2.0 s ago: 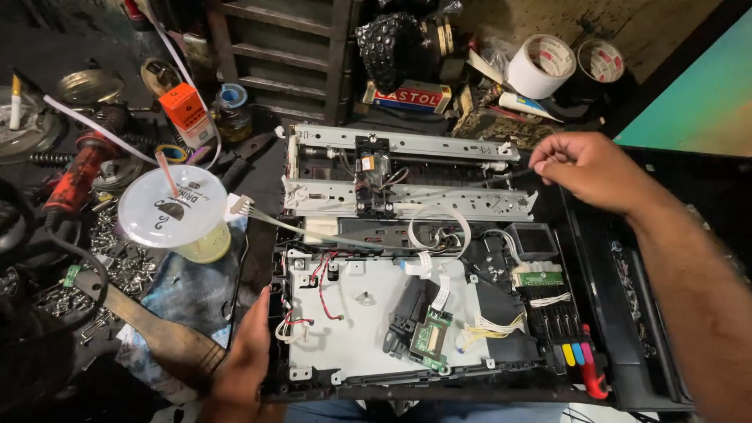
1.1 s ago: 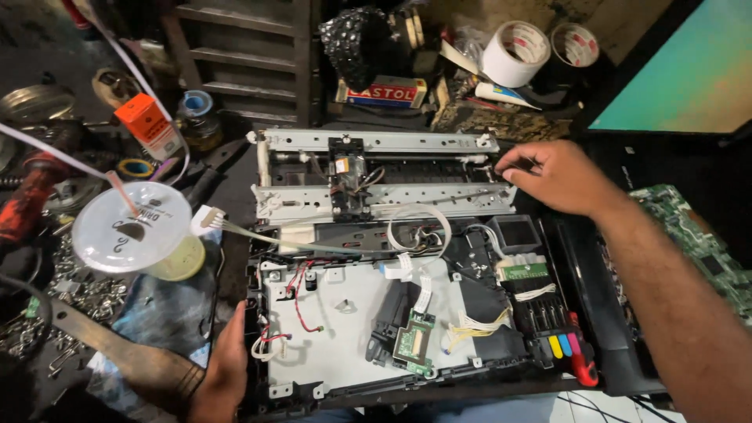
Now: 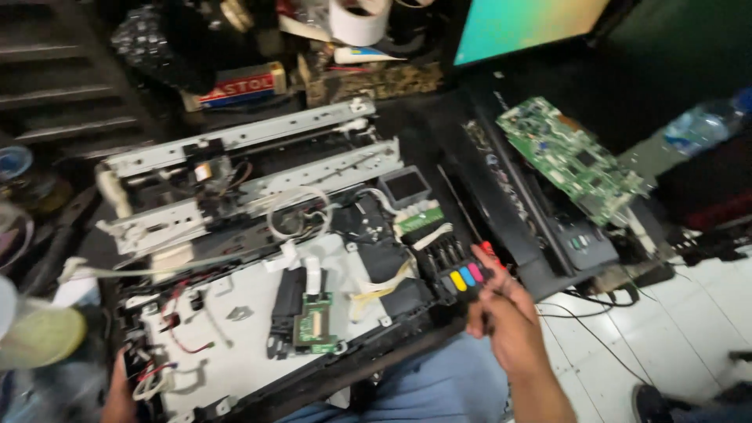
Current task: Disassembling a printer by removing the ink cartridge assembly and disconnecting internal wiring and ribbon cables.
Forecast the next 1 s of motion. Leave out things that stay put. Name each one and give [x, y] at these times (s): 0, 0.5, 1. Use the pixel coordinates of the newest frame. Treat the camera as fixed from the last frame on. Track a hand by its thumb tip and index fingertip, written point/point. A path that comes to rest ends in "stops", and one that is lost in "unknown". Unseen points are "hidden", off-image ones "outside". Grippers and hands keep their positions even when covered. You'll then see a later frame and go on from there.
left hand: [149, 370]/[141, 337] [142, 370]/[132, 343] [141, 396]/[128, 366]
right hand: [478, 293]/[468, 271] [468, 292]/[475, 305] [469, 296]/[457, 266]

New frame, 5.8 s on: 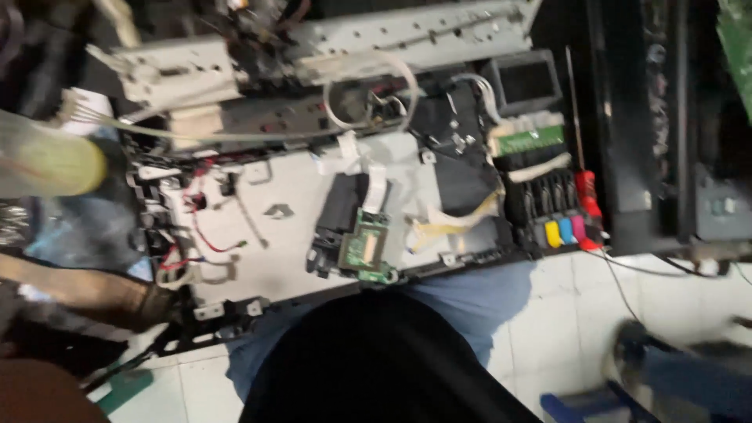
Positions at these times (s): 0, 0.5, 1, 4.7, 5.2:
red-handled screwdriver: [586, 197] [586, 197] [586, 197] outside [583, 83]

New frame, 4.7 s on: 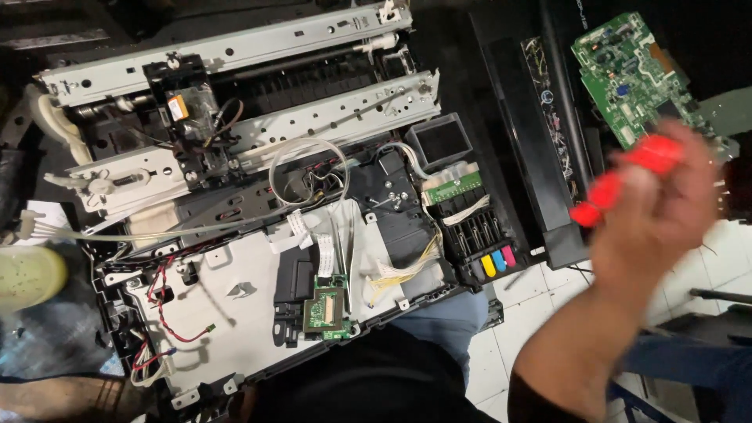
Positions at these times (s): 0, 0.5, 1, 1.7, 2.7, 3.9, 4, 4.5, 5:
red-handled screwdriver: [611, 188] [486, 134] [481, 158] stops
right hand: [641, 170]/[651, 145] [478, 151]/[498, 118] [501, 180]/[507, 157] [516, 243]/[520, 232] [503, 256]/[506, 241] [447, 264]/[463, 264] [442, 257]/[459, 259] [441, 258]/[457, 268] [438, 260]/[442, 259]

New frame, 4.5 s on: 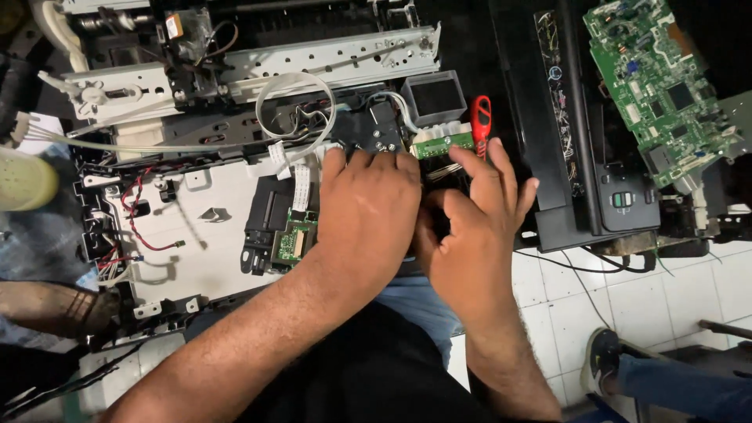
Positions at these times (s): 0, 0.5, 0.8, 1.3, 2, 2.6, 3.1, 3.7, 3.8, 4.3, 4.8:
yellow and white wire bundle: hidden hidden hidden hidden hidden hidden [412, 198] [407, 220] [405, 216] [415, 198] [419, 192]
left hand: [387, 182]/[394, 192] [387, 189]/[394, 190] [382, 192]/[400, 170] [413, 195]/[390, 188] [382, 198]/[391, 193] [385, 191]/[392, 186] [400, 222]/[388, 195] [401, 245]/[389, 217] [393, 241]/[383, 200] [367, 232]/[370, 230] [391, 175]/[382, 192]
right hand: [424, 215]/[438, 225] [420, 215]/[425, 215] [422, 213]/[427, 212] [424, 217]/[424, 214] [426, 217]/[426, 219] [427, 221]/[424, 215] [432, 226]/[436, 212] [427, 209]/[418, 203] [433, 203]/[423, 204] [453, 186]/[459, 192] [440, 218]/[441, 226]

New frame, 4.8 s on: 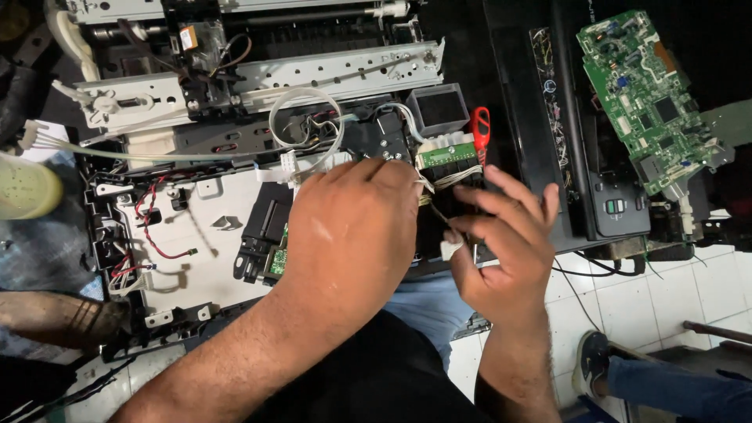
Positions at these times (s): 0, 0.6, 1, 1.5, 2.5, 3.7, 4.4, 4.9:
black ink cartridge assembly with colored tabs: [456, 192] [456, 192] [458, 194] [469, 193] [483, 179] [476, 178] [398, 124] [409, 136]
yellow and white wire bundle: [428, 200] [396, 202] stops
left hand: [406, 184]/[396, 200] [373, 190]/[364, 180] [331, 186]/[346, 176] [440, 249]/[432, 212] [427, 235]/[429, 223] [471, 239]/[409, 138] [410, 146]/[352, 82] [406, 149]/[333, 80]
right hand: [450, 225]/[451, 233] [416, 243]/[426, 254] [450, 253]/[439, 252] [502, 230]/[518, 209] [509, 205]/[495, 209] [477, 102]/[470, 79] [496, 56]/[496, 15] [485, 154]/[488, 132]

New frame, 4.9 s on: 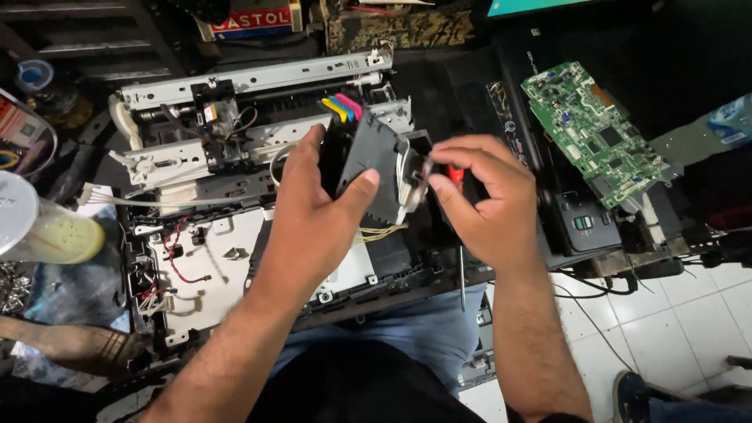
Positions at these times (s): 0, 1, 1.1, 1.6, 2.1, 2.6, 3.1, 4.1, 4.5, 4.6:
black ink cartridge assembly with colored tabs: [371, 162] [359, 170] [358, 170] [358, 174] [358, 178] [356, 177] [355, 184] [350, 182] stops
yellow and white wire bundle: [382, 231] [409, 205] [410, 206] [412, 202] [414, 202] [407, 192] [406, 182] [402, 198] stops
left hand: [369, 171]/[315, 128] [373, 195]/[317, 129] [376, 197]/[318, 130] [376, 199]/[319, 131] [378, 203]/[319, 135] [377, 200]/[319, 138] [374, 209]/[317, 144] [371, 205]/[311, 144] [371, 199]/[308, 144] [368, 197]/[312, 145]
right hand: [432, 171]/[430, 154] [407, 166]/[408, 157] [407, 166]/[411, 155] [408, 174]/[413, 161] [409, 172]/[414, 164] [413, 168]/[409, 162] [407, 186]/[408, 163] [404, 178]/[403, 165] [410, 179]/[403, 148] [424, 173]/[421, 146]

